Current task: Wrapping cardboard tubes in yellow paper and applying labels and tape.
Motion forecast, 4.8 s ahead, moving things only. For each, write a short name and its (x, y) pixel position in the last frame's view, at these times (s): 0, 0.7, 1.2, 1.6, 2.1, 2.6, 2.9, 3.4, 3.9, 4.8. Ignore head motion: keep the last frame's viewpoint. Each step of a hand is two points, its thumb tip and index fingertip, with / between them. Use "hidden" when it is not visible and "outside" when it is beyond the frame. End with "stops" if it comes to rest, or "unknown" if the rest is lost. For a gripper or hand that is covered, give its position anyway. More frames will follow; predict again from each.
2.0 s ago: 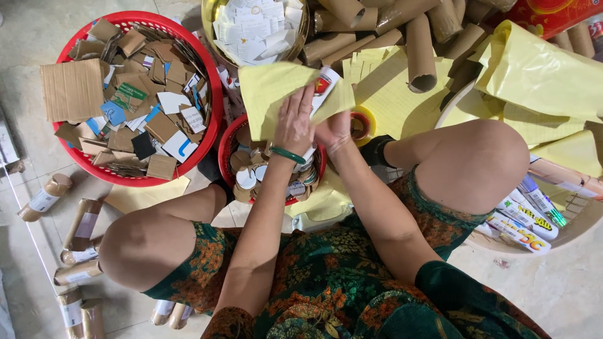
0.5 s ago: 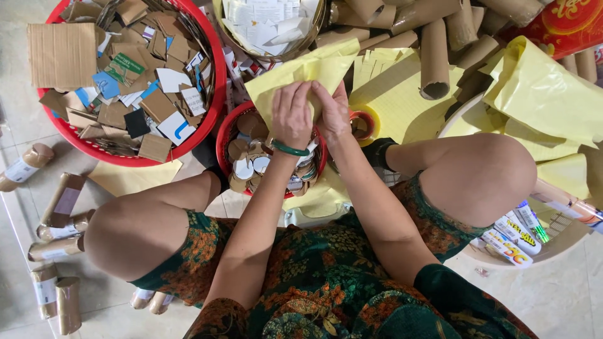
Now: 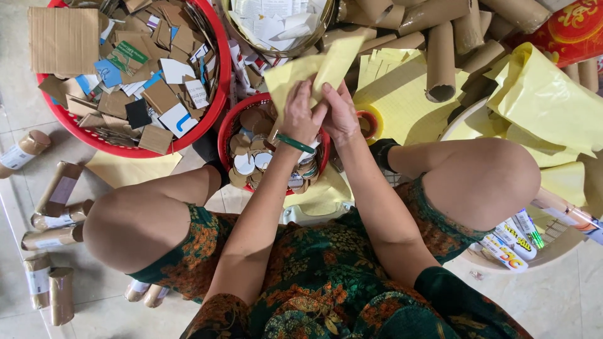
yellow paper sheet: (320, 75) (331, 87) (316, 83) (308, 95) (303, 101) (294, 94) (278, 91) (319, 72) (328, 99) (304, 99)
left hand: (324, 100)/(311, 79) (315, 90)/(320, 77) (307, 106)/(300, 85) (307, 109)/(300, 92) (303, 114)/(296, 92) (308, 106)/(303, 94) (288, 85)/(287, 74) (299, 84)/(284, 66) (299, 122)/(289, 82) (311, 109)/(292, 81)
right hand: (324, 87)/(321, 73) (323, 80)/(322, 64) (333, 77)/(323, 67) (318, 87)/(317, 71) (318, 98)/(316, 94) (315, 73)/(319, 53) (297, 97)/(296, 92) (324, 79)/(322, 71) (340, 100)/(329, 86) (299, 77)/(303, 68)

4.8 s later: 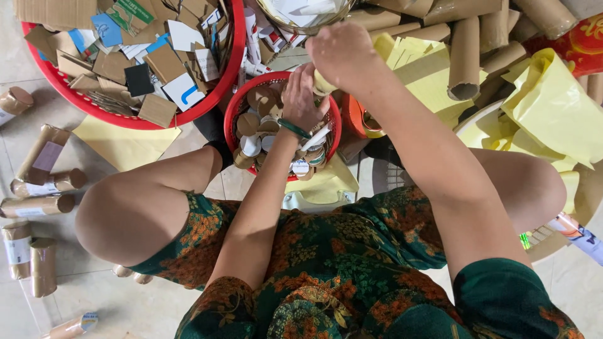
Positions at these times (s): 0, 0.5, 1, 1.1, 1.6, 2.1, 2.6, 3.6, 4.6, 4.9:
yellow paper sheet: (324, 83) (318, 73) (350, 32) (358, 28) (346, 57) (333, 64) (330, 66) (330, 68) (331, 52) (331, 52)
brown cardboard tube: (318, 96) (308, 90) (345, 50) (338, 52) (335, 67) (335, 68) (335, 68) (340, 68) (349, 57) (349, 57)
orange tape dispenser: (362, 117) (362, 117) (362, 117) (362, 117) (362, 117) (362, 117) (362, 117) (383, 96) (377, 72) (378, 74)
left hand: (328, 94)/(313, 61) (323, 80)/(307, 60) (360, 50)/(345, 15) (352, 54)/(338, 18) (322, 79)/(321, 56) (330, 83)/(324, 55) (332, 82)/(326, 56) (325, 60)/(322, 58) (296, 104)/(295, 87) (291, 99)/(289, 93)
right hand: (322, 58)/(328, 48) (321, 80)/(319, 55) (341, 31)/(354, 10) (343, 43)/outside (339, 56)/(346, 47) (347, 51)/(349, 47) (331, 72)/(337, 60) (358, 103)/(372, 89) (363, 91)/(386, 64) (363, 92)/(383, 68)

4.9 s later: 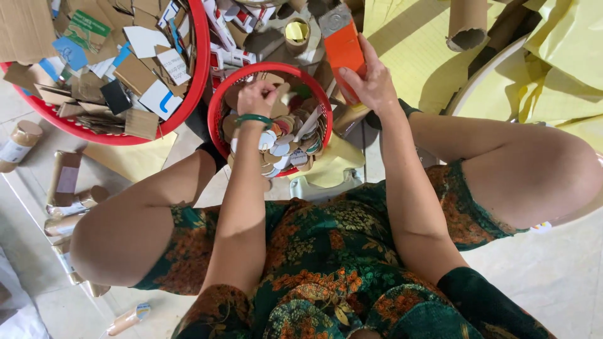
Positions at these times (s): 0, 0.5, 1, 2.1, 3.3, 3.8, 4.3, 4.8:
brown cardboard tube: (296, 41) (296, 41) (296, 41) (296, 41) (310, 50) (305, 41) (285, 38) (307, 52)
orange tape dispenser: (343, 52) (349, 54) (345, 60) (360, 52) (345, 59) (349, 52) (335, 26) (367, 53)
round cardboard disc: (277, 92) (295, 30) (300, 35) (300, 35) (308, 38) (308, 31) (307, 36) (306, 40)
left hand: (272, 90)/(269, 85) (280, 29)/(279, 28) (283, 31)/(279, 31) (280, 28)/(280, 27) (315, 71)/(309, 22) (290, 55)/(311, 15) (282, 1)/outside (276, 30)/(273, 31)
right hand: (342, 70)/(362, 35) (346, 73)/(369, 41) (344, 79)/(362, 45) (355, 63)/(364, 29) (340, 70)/(346, 36) (343, 68)/(351, 31) (349, 46)/outside (365, 64)/(371, 29)

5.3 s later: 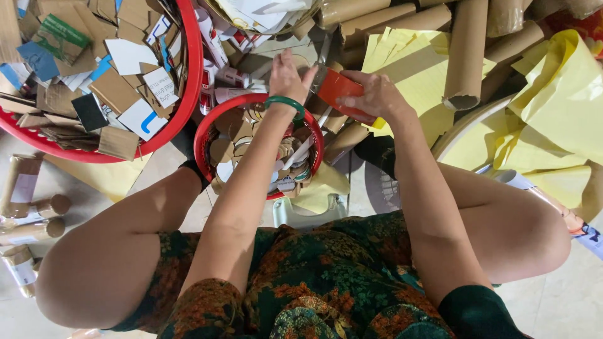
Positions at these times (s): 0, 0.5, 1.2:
brown cardboard tube: (300, 77) (298, 70) (266, 105)
orange tape dispenser: (342, 93) (350, 106) (353, 110)
round cardboard disc: (299, 66) (297, 59) (247, 71)
left hand: (308, 67)/(289, 52) (306, 61)/(289, 38) (266, 75)/(252, 67)
right hand: (337, 103)/(344, 73) (333, 133)/(344, 91) (287, 113)/(294, 94)

